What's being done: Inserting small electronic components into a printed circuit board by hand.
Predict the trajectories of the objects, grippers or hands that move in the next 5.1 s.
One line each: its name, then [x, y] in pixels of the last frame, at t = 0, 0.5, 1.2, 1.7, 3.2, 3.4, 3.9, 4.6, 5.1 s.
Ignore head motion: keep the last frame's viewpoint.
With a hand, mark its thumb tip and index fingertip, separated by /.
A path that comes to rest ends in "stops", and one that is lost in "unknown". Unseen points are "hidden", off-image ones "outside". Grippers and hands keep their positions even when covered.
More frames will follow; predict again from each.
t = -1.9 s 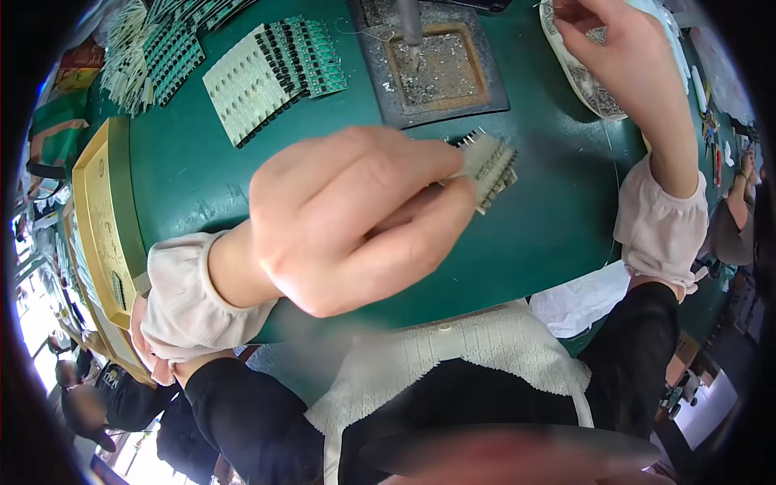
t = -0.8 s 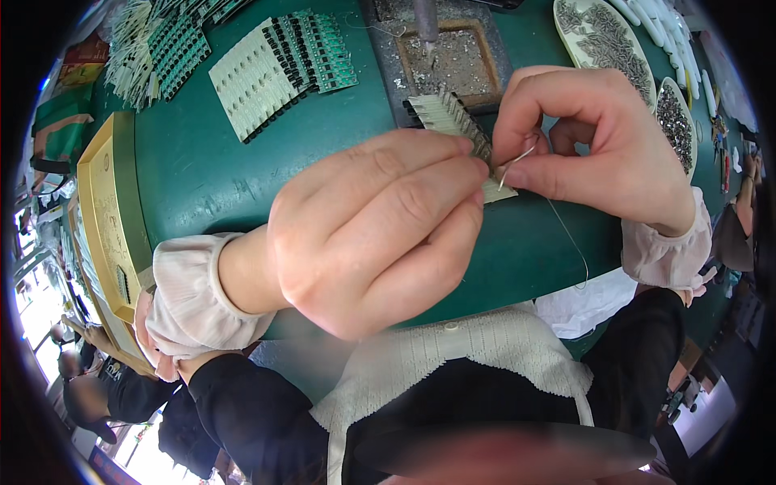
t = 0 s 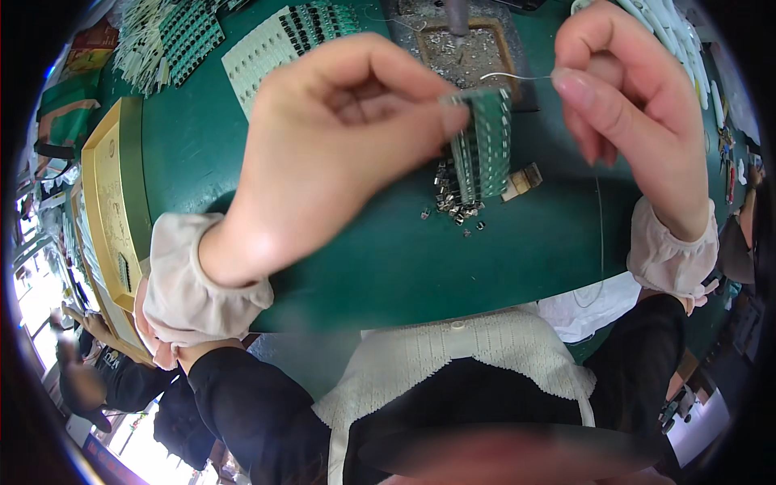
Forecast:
green circuit board strip with cream back: [483, 145] [494, 128] [491, 123] [471, 169] [445, 115] [437, 107] [443, 119] [501, 164] [477, 113]
thin solder wire: [540, 78] [529, 72] [529, 66] [636, 103] [533, 117] [522, 109] [529, 119] [538, 57] [514, 45]
left hand: [441, 122]/[440, 96] [409, 70]/[417, 70] [400, 65]/[416, 61] [443, 144]/[436, 124] [433, 178]/[461, 156] [432, 178]/[458, 152] [433, 188]/[461, 162] [439, 167]/[460, 153] [413, 51]/[426, 48]
right hand: [564, 106]/[565, 74] [564, 86]/[565, 67] [555, 77]/[557, 60] [636, 67]/[637, 57] [530, 131]/[527, 114] [515, 142]/[511, 121] [505, 171]/[521, 139] [535, 88]/[542, 58] [545, 62]/[546, 48]

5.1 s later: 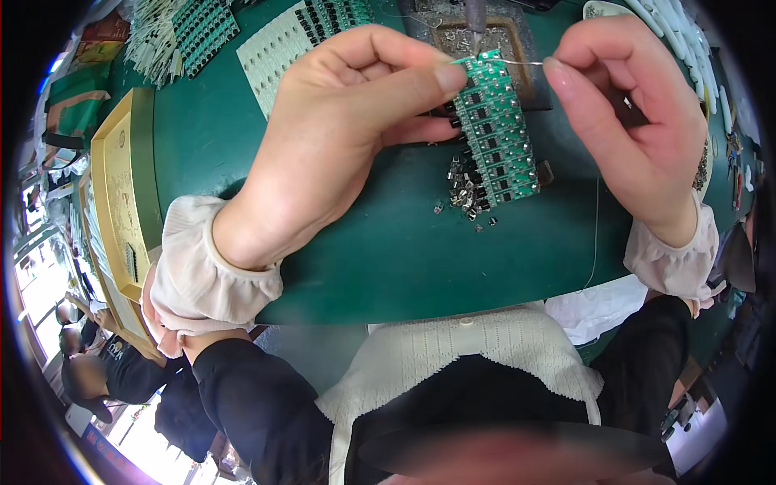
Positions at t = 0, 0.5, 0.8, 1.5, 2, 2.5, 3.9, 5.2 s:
green circuit board strip with cream back: [495, 129] [499, 125] [499, 132] [142, 109] [124, 226] stops
green circuit board strip with cream back: [272, 56] [272, 56] [272, 56] [272, 56] [272, 56] [272, 56] [272, 56] [422, 61]
thin solder wire: [533, 64] [531, 58] [532, 67] [508, 153] [508, 132] [481, 150] [509, 141] [521, 155]
small tape-wrapped metal clip: [543, 173] [543, 173] [543, 173] [518, 174] [468, 148] [463, 109] [476, 151] [484, 121]
left hand: [438, 66]/[450, 64] [413, 64]/[424, 58] [413, 75]/[425, 68] [136, 136]/[125, 125] [415, 146]/[421, 132] [450, 121]/[434, 126] [456, 148]/[457, 158] [449, 92]/[446, 80]
right hand: [562, 82]/[565, 69] [564, 77]/[564, 54] [545, 88]/[559, 74] [544, 187]/[533, 147] [507, 155]/[502, 124] [486, 159]/[484, 144] [493, 164]/[486, 133] [485, 150]/[484, 103]

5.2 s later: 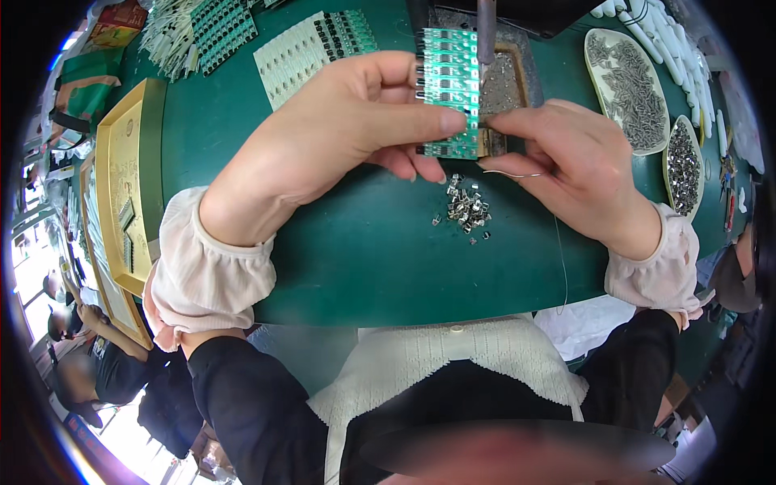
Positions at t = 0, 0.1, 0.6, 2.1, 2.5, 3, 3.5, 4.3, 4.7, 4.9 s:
green circuit board strip with cream back: [450, 93] [458, 95] [456, 92] [455, 76] [455, 80] [433, 69] [435, 74] [464, 105] [464, 99] [460, 99]
thin solder wire: [524, 176] [522, 177] [524, 177] [515, 79] [540, 75] [476, 170] [474, 183] [520, 154] [531, 125] [526, 135]
small tape-wrapped metal clip: [491, 141] [496, 144] [493, 142] [475, 90] [467, 111] [447, 90] [443, 116] [473, 164] hidden hidden
left hand: [464, 115]/[461, 101] [474, 123]/[473, 111] [468, 117]/[466, 103] [448, 54]/[436, 25] [455, 70]/[445, 47] [442, 45]/[433, 26] [439, 93]/[430, 73] [465, 124]/[466, 91] [458, 122]/[465, 89] [460, 116]/[467, 86]
right hand: [491, 168]/[494, 125] [490, 170]/[495, 126] [490, 168]/[495, 124] [525, 99]/[539, 87] [550, 92]/[562, 80] [497, 179]/[491, 163] [486, 189]/[484, 174] [520, 164]/[509, 147] [526, 145]/[516, 127] [517, 146]/[506, 132]

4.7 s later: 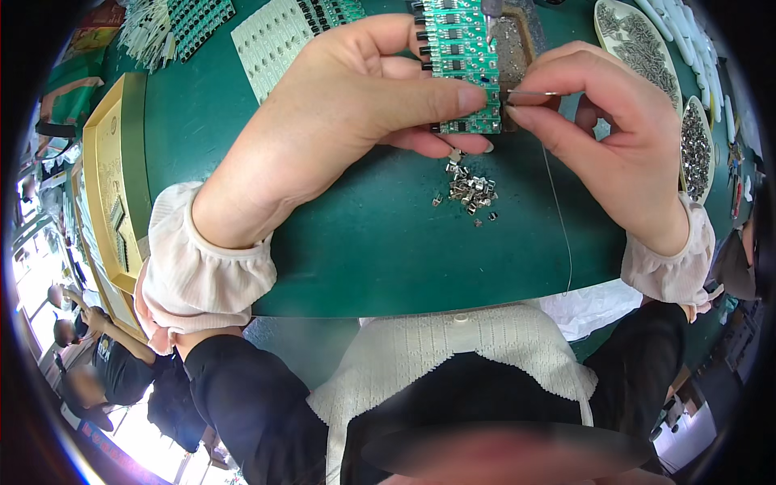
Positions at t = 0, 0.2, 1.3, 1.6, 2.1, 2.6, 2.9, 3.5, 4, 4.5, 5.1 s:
green circuit board strip with cream back: [462, 63] [457, 63] [444, 53] [459, 33] [463, 37] [468, 46] [465, 40] [453, 44] [462, 55] [461, 64] [471, 69]
thin solder wire: [540, 95] [535, 106] [521, 90] [531, 51] [529, 43] [515, 38] [502, 156] [508, 142] [554, 81] [533, 93] [541, 75]
left hand: [455, 91]/[462, 55] [457, 84]/[464, 52] [467, 162]/[531, 86] [473, 39]/[446, 3] [472, 28]/outside [459, 25]/outside [457, 18]/outside [463, 42]/[441, 11] [473, 78]/[469, 27] [470, 93]/[473, 54] [474, 103]/[473, 56]
right hand: [534, 118]/[523, 97] [524, 119]/[512, 102] [531, 112]/[527, 79] [545, 75]/[558, 62] [541, 71]/[558, 55] [525, 61]/[543, 47] [517, 177]/[510, 155] [522, 151]/[510, 136] [542, 101]/[533, 77] [528, 104]/[516, 85] [524, 126]/[516, 78]

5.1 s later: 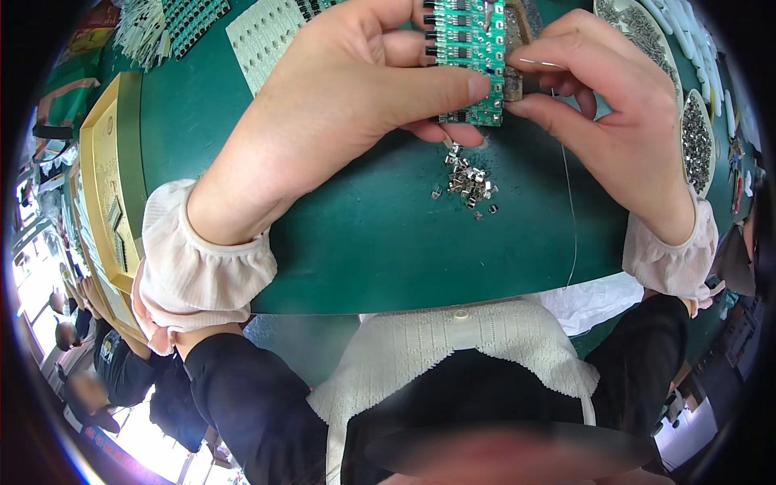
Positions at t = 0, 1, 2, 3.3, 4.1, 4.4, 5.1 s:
green circuit board strip with cream back: [468, 58] [462, 37] [467, 44] [431, 38] [458, 69] [452, 61] [462, 76]
thin solder wire: [541, 63] [518, 26] [581, 190] [500, 145] [545, 86] [546, 66] [549, 75]
left hand: [471, 92]/[470, 45] [476, 24]/outside [469, 20]/outside [440, 24]/outside [446, 96]/[456, 60] [439, 80]/[449, 46] [466, 108]/[473, 36]
right hand: [524, 116]/[515, 66] [534, 49]/[550, 34] [543, 100]/[550, 79] [514, 156]/[503, 139] [529, 109]/[514, 85] [534, 115]/[515, 74] [524, 110]/[515, 67]

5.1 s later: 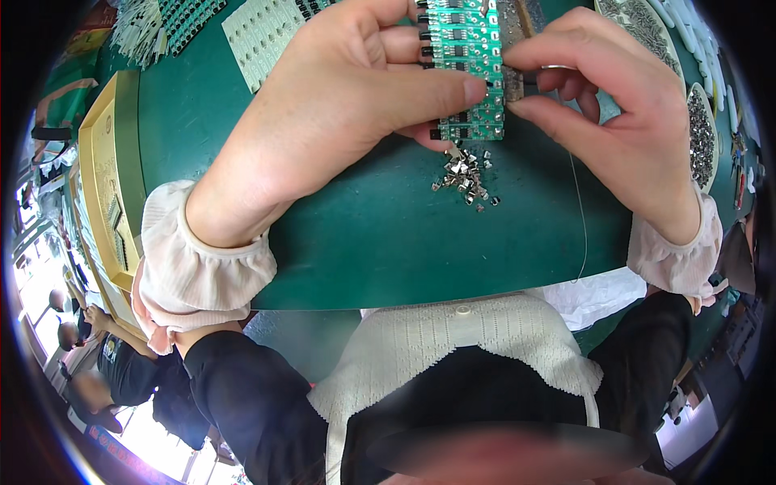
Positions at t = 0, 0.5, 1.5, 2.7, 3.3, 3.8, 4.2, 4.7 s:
green circuit board strip with cream back: [466, 67] [463, 37] [467, 35] [470, 49] [462, 56] [473, 65] [461, 53] [465, 36]
thin solder wire: [555, 67] [522, 20] [571, 156] [569, 52] [552, 103] [569, 77] [554, 119] [511, 13]
small tape-wrapped metal clip: [514, 85] hidden hidden hidden hidden [522, 78] [510, 53] hidden
left hand: [470, 98]/[477, 27] [474, 25]/outside [470, 12]/outside [456, 47]/[460, 19] [458, 46]/[461, 25] [473, 78]/[477, 28] [467, 45]/outside [454, 14]/outside
right hand: [529, 102]/[520, 58] [533, 56]/[542, 31] [537, 27]/[556, 19] [519, 90]/[518, 69] [531, 104]/[528, 72] [538, 99]/[536, 51] [534, 72]/[539, 44] [528, 38]/[547, 36]

